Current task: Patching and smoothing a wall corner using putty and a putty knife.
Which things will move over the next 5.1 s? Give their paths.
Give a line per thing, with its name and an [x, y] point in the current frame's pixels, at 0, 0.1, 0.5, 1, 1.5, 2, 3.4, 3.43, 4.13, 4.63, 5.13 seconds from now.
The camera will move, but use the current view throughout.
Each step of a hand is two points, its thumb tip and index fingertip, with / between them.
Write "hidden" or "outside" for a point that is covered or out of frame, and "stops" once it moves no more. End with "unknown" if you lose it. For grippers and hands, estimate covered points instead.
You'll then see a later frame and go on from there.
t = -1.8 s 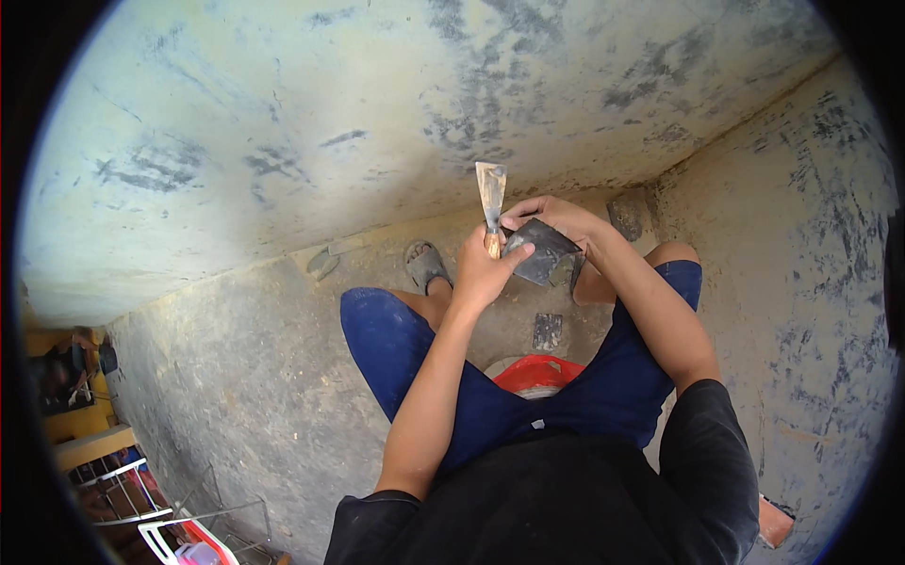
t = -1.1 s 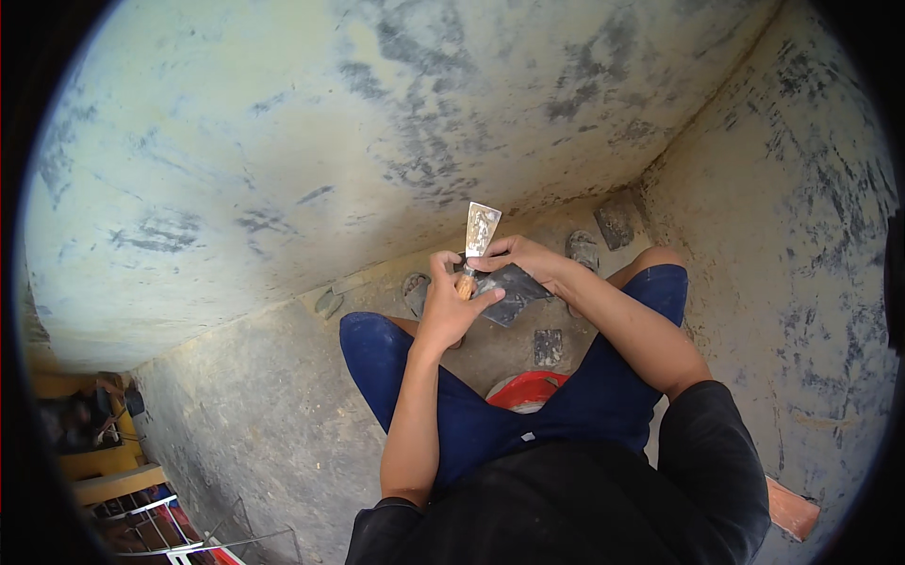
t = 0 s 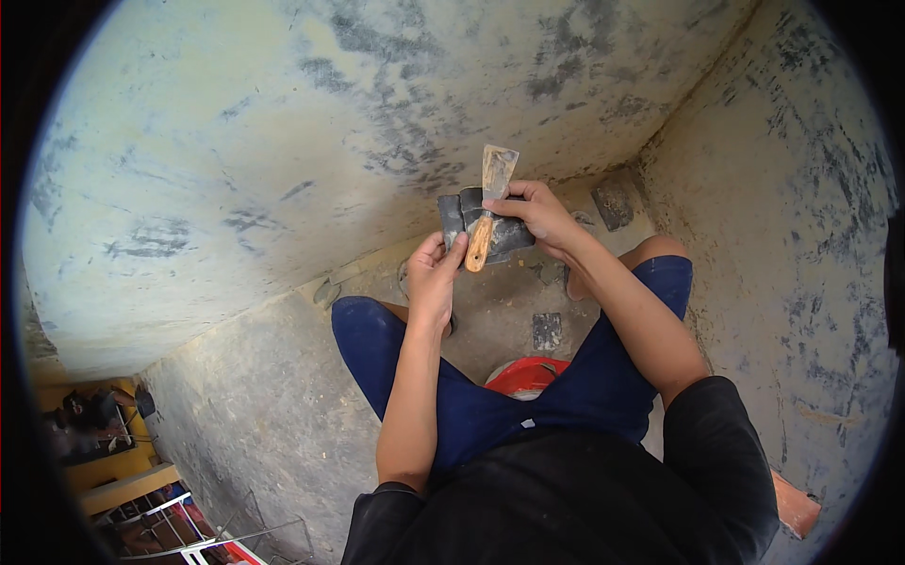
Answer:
wooden-handled putty knife: [489, 206] [487, 208] [485, 220] [484, 239] [480, 240] [474, 253] [478, 249] [479, 245] [472, 212] [444, 246] [429, 215]
putty-smeared dark scraper blade: [498, 223] [499, 224] [492, 241] [495, 257] [492, 256] [486, 272] [491, 270] [491, 268] [479, 234] [459, 263] [394, 261]
wide dark scraper blade: [455, 223] [455, 222] [452, 239] [454, 257] [451, 256] [446, 269] [452, 264] [453, 261] [448, 237] [431, 280] [399, 276]
left hand: [462, 236]/[464, 233] [462, 234]/[467, 230] [401, 264]/[410, 258] [435, 507]/[433, 505] [432, 522]/[430, 519] [431, 515]/[430, 511] [400, 484]/[402, 481] [403, 487]/[405, 483] [441, 510]/[442, 506] [400, 244]/[383, 245] [376, 248]/[378, 243]
right hand: [486, 207]/[484, 208] [485, 207]/[483, 207] [487, 215]/[481, 216] [486, 234]/[479, 234] [481, 235]/[478, 238] [472, 252]/[474, 254] [474, 252]/[472, 254] [476, 248]/[473, 251] [475, 199]/[475, 214] [437, 234]/[440, 245] [421, 201]/[426, 207]

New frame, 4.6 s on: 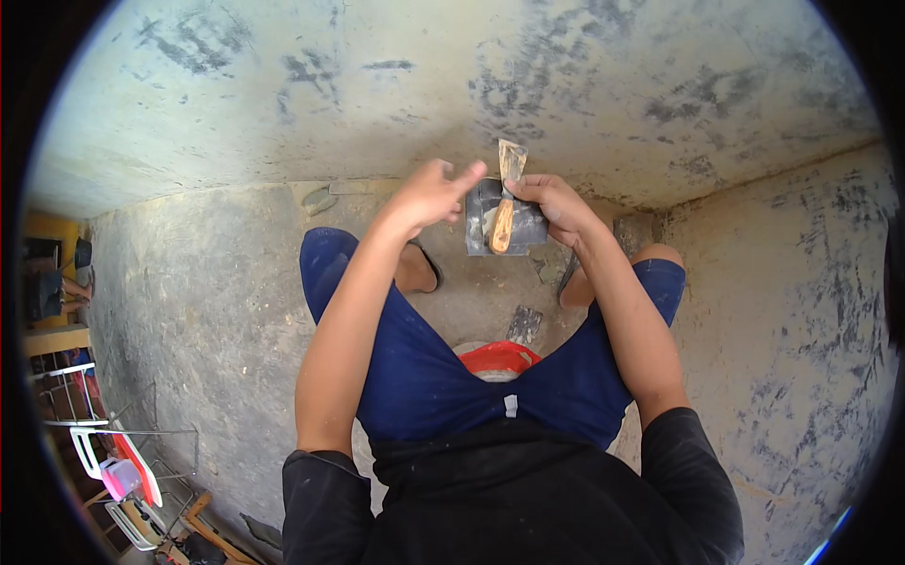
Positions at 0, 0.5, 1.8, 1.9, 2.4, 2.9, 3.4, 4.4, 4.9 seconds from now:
wooden-handled putty knife: [508, 195] [497, 161] [504, 127] [502, 124] [502, 120] [496, 118] [499, 120] stops
putty-smeared dark scraper blade: [515, 219] [436, 189] [378, 126] [381, 127] [396, 122] [403, 122] [404, 126] [403, 132] [395, 135]
wide dark scraper blade: [478, 222] [433, 206] [369, 164] [371, 166] [386, 164] [392, 162] [392, 167] [391, 173] [382, 176]
left hand: [473, 171]/[440, 167] [426, 167]/[426, 164] [360, 113]/[359, 117] [363, 113]/[361, 112] [380, 111]/[377, 110] [389, 111]/[380, 105] [390, 113]/[384, 108] [388, 117]/[382, 115] [378, 121]/[368, 113]
right hand: [508, 181]/[502, 193] [498, 144]/[495, 153] [518, 137]/[515, 127] [515, 134]/[515, 127] stops

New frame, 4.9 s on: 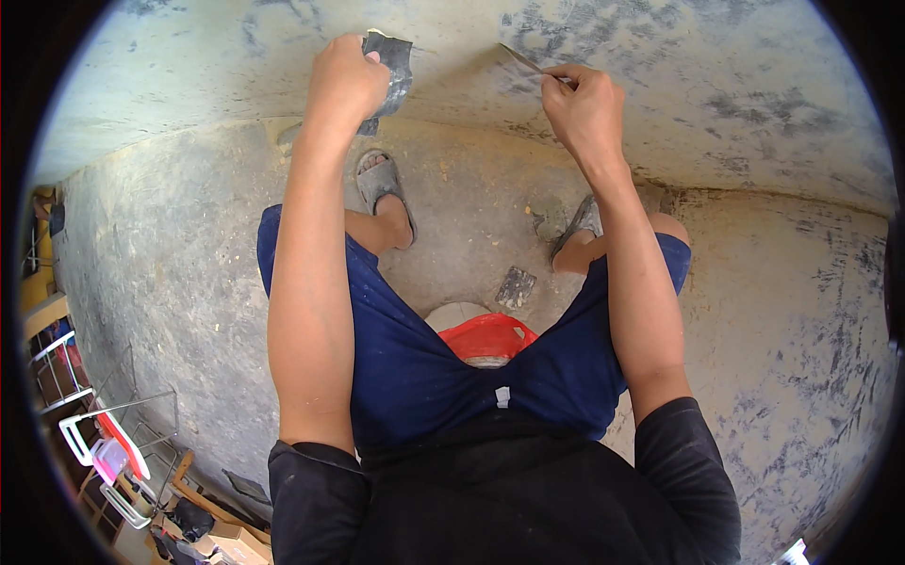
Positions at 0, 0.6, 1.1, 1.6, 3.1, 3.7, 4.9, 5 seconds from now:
wooden-handled putty knife: [537, 69] [525, 70] [463, 71] [469, 76] [504, 83] [506, 83] [510, 90] [544, 99]
putty-smeared dark scraper blade: [392, 72] [384, 75] [366, 77] [366, 77] [388, 72] [392, 74] [409, 76] [395, 77]
wide dark scraper blade: [371, 123] [362, 126] [348, 132] hidden hidden hidden hidden hidden
left hand: [371, 53]/[358, 42] [362, 56]/[352, 48] [347, 61]/[338, 54] [350, 67]/[344, 64] [375, 78]/[369, 79] [380, 82]/[367, 76] [391, 80]/[381, 74] [385, 83]/[374, 78]
right hand: [554, 82]/[549, 76] [538, 80]/[535, 73] [481, 79]/[478, 76] [486, 86]/[483, 83] [513, 93]/[511, 90] [518, 93]/[515, 89] [530, 100]/[524, 96] [552, 105]/[546, 100]

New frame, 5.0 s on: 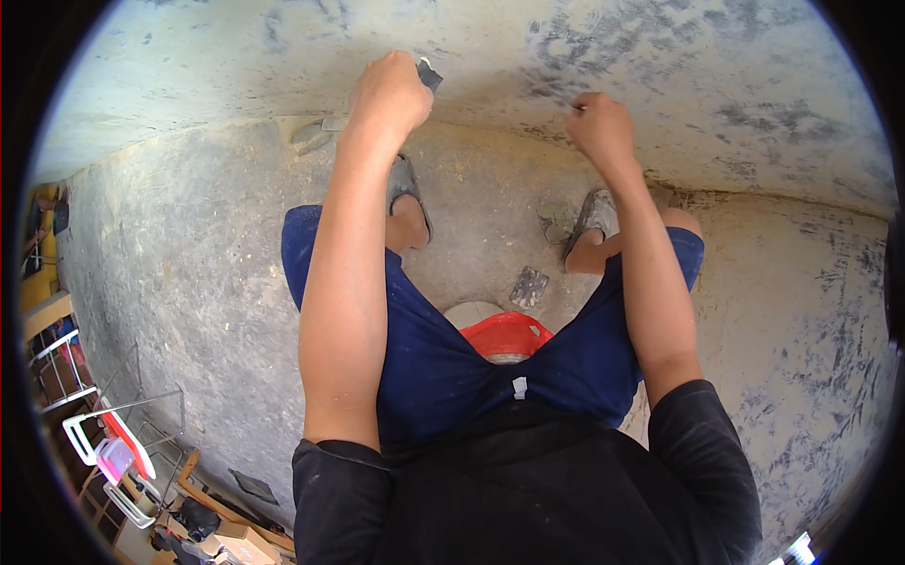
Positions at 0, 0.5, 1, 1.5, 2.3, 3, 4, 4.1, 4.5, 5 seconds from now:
wooden-handled putty knife: [568, 103] [548, 120] [547, 120] [548, 122] [547, 118] [545, 116] [567, 126] [583, 128] [636, 162] [643, 175]
putty-smeared dark scraper blade: [428, 76] [438, 77] [438, 77] [447, 79] [452, 87] [455, 85] [473, 117] [483, 136] [520, 132] [531, 109]
wide dark scraper blade: hidden hidden hidden hidden hidden hidden [456, 144] [464, 167] [518, 147] hidden
left hand: [419, 82]/[407, 76] [421, 83]/[408, 74] [423, 84]/[409, 74] [428, 84]/[419, 76] [419, 85]/[424, 81] [427, 90]/[429, 85] [461, 102]/[451, 96] [471, 116]/[464, 111] [507, 117]/[503, 119] [521, 99]/[517, 100]
right hand: [576, 110]/[570, 104] [556, 122]/[555, 123] [554, 122]/[554, 123] [555, 121]/[555, 122] [557, 122]/[555, 120] [553, 121]/[551, 119] [577, 132]/[580, 129] [598, 140]/[602, 135] [648, 174]/[642, 172] [650, 183]/[644, 181]

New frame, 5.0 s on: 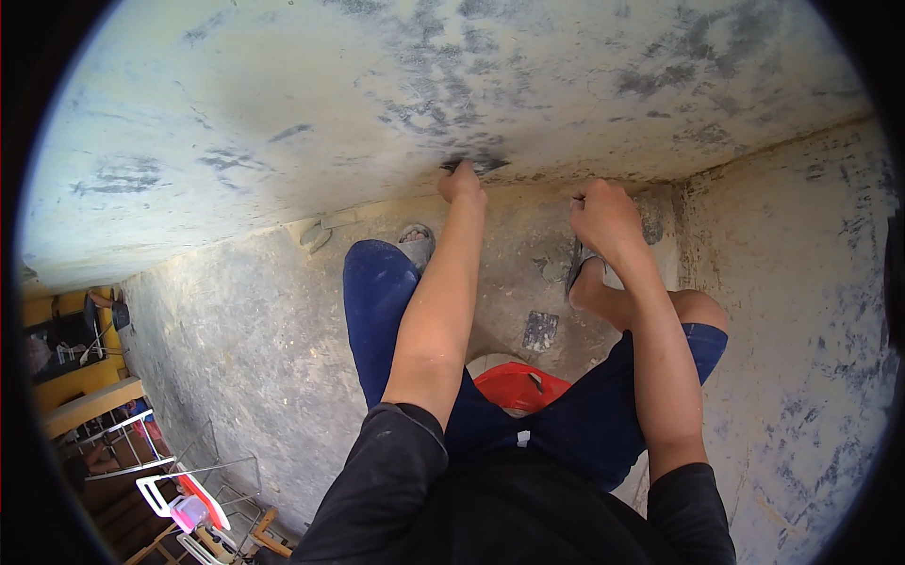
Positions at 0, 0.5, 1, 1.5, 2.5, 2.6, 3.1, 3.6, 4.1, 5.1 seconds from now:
wooden-handled putty knife: [577, 201] [552, 204] [541, 209] [535, 208] [510, 209] [511, 208] [511, 211] [503, 216] [502, 210] [500, 199]
putty-smeared dark scraper blade: [478, 164] [476, 172] [477, 167] [461, 170] [467, 166] [459, 166] [470, 171] [457, 167] [450, 170] [404, 221]
left hand: [464, 159]/[463, 160] [471, 165]/[472, 165] [476, 163]/[477, 164] [475, 165]/[474, 164] [461, 169]/[453, 163] [459, 169]/[450, 162] [466, 170]/[460, 167] [468, 169]/[466, 166] [462, 167]/[461, 163] [398, 212]/[406, 207]
right hand: [585, 206]/[583, 205] [560, 211]/[562, 210] [551, 219]/[554, 216] [552, 222]/[553, 219] [527, 225]/[529, 219] [526, 224]/[528, 218] [527, 226]/[528, 221] [517, 228]/[519, 223] [532, 241]/[532, 234] [520, 214]/[513, 199]

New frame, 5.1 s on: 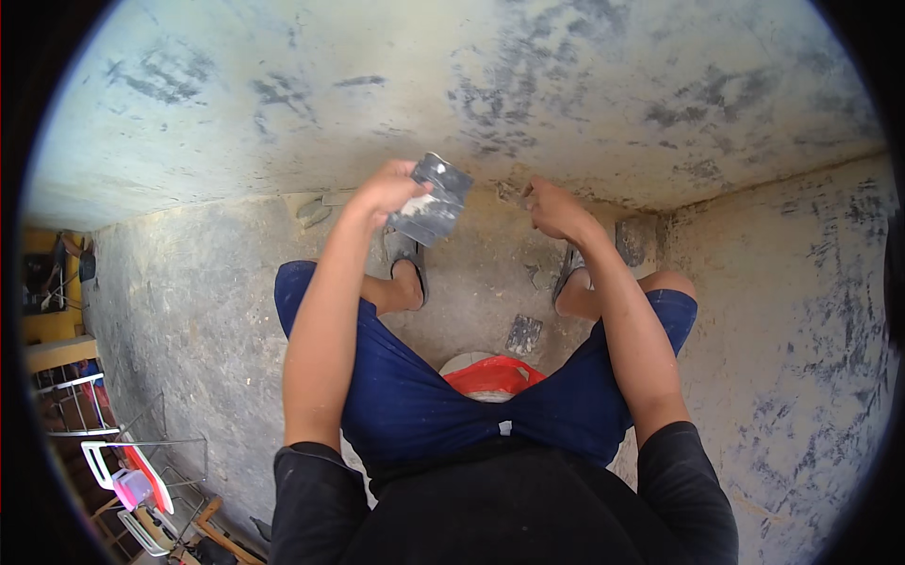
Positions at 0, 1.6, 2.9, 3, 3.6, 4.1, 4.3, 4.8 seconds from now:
wooden-handled putty knife: [520, 195] [511, 200] [468, 174] [461, 163] [433, 146] [426, 143] [413, 142] [365, 134]
putty-smeared dark scraper blade: [434, 196] [477, 191] [455, 207] [465, 202] [519, 170] [513, 174] [508, 173] [491, 201]
wide dark scraper blade: [420, 230] [417, 237] [474, 245] [478, 238] [431, 196] [440, 185] [435, 176] [396, 159]
left hand: [431, 187]/[438, 184] [418, 204]/[429, 198] [465, 174]/[477, 180] [470, 170]/[484, 173] [438, 145]/[429, 151] [426, 132]/[428, 152] [411, 129]/[415, 148] [364, 123]/[370, 130]
right hand: [537, 210]/[530, 197] [492, 184]/[501, 195] [475, 190]/[478, 202] [486, 176]/[484, 187] [540, 146]/[526, 148] [520, 157]/[517, 153] [501, 163]/[504, 152] [495, 194]/[495, 195]

